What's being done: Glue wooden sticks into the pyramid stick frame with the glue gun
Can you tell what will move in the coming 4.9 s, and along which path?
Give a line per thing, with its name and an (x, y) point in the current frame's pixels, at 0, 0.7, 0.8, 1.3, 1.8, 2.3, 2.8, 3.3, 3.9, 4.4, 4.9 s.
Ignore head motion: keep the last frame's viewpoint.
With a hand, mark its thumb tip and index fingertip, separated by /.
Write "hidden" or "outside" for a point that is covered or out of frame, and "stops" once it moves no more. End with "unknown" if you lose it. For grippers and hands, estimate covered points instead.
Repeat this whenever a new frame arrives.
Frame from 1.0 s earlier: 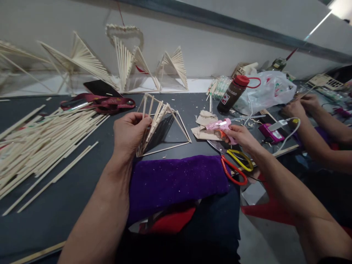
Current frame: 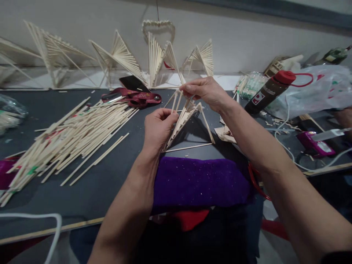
left hand: (179, 114)/(177, 116) (179, 116)/(176, 117) (179, 116)/(176, 117) (178, 117)/(176, 117) (179, 117)/(176, 117) (178, 117)/(176, 118) (176, 116)/(174, 117) (176, 116)/(173, 117) (177, 117)/(175, 118) (163, 142)/(162, 137) (166, 152)/(164, 147)
right hand: (182, 86)/(180, 91) (178, 89)/(181, 95) (178, 89)/(181, 95) (177, 90)/(180, 96) (177, 89)/(180, 96) (177, 91)/(180, 97) (177, 88)/(178, 96) (176, 93)/(176, 95) (179, 94)/(178, 95) stops

